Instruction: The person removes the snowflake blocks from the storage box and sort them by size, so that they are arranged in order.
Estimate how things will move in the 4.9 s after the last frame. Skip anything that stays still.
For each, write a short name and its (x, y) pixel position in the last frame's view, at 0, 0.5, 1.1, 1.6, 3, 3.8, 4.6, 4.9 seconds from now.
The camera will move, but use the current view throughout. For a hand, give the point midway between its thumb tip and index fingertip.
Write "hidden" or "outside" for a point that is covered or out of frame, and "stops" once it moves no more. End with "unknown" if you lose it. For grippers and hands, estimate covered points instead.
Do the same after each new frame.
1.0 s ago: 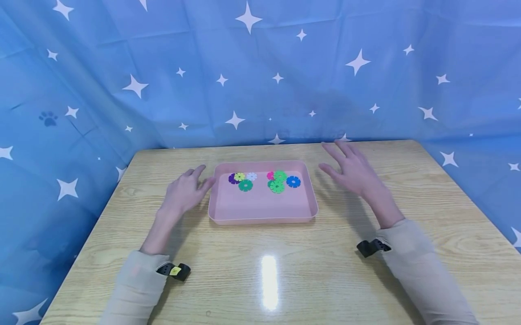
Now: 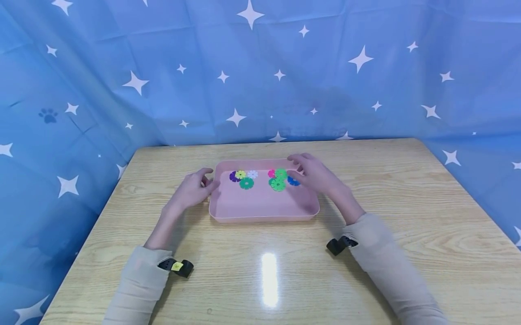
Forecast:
large light green snowflake block: (278, 184) (278, 182) (278, 185) (281, 177) (322, 170) (317, 175) stops
right hand: (294, 166) (282, 181) (286, 185) (290, 175) (332, 168) (327, 174) (325, 164) (320, 158)

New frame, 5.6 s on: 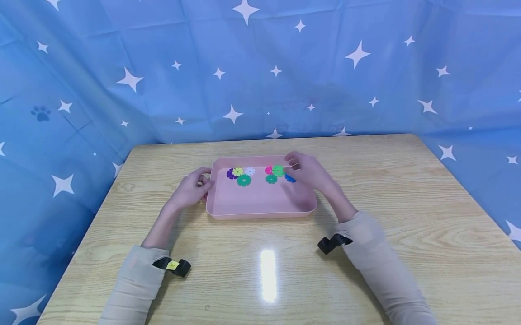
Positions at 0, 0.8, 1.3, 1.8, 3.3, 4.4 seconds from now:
large blue snowflake block: (291, 178) (281, 181) (279, 183) (288, 164) (330, 171) (327, 174)
right hand: (290, 165) (287, 179) (284, 182) (294, 161) (339, 169) (337, 164)

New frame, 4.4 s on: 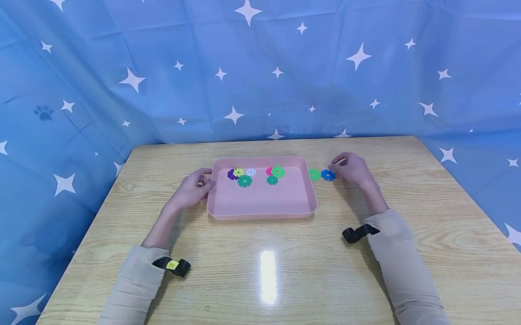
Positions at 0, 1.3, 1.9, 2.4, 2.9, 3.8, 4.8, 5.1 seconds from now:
large light green snowflake block: (278, 172) (278, 172) (277, 172) (278, 180) (278, 185) (305, 167) (341, 173) (343, 173)
right hand: (338, 165) (296, 164) (283, 176) (284, 178) (284, 183) (312, 165) (350, 170) (354, 171)

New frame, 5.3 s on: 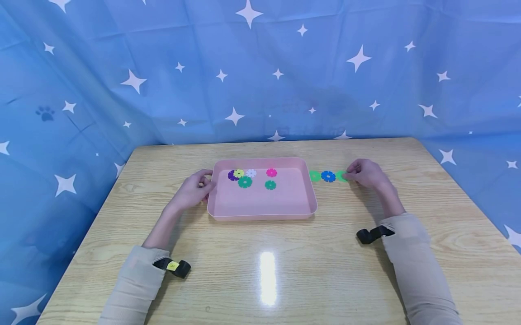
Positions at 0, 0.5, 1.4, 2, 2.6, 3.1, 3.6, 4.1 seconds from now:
large dark green snowflake block: (245, 182) (245, 182) (245, 182) (245, 182) (244, 185) (248, 186) (267, 174) (291, 166)
right hand: (354, 174) (349, 166) (284, 169) (253, 183) (251, 186) (256, 185) (274, 178) (298, 168)

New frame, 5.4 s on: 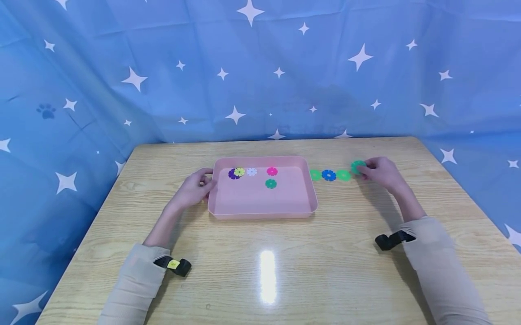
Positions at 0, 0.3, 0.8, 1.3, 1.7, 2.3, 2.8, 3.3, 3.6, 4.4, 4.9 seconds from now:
right hand: (365, 170) (368, 173) (367, 172) (367, 172) (363, 164) (328, 159) (291, 162) (256, 171) (246, 173) (241, 179) (242, 180)

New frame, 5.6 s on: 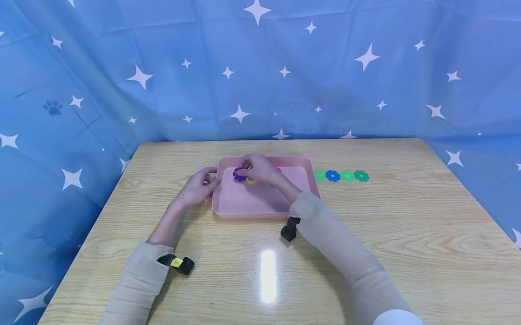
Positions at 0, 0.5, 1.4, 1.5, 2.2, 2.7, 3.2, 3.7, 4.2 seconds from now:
large purple snowflake block: (239, 174) (253, 171) (312, 156) (319, 157) (365, 164) (380, 173) (376, 176) (376, 176) hidden
right hand: (244, 172) (257, 167) (320, 153) (327, 153) (374, 160) (389, 170) (387, 173) (376, 163) (341, 157)

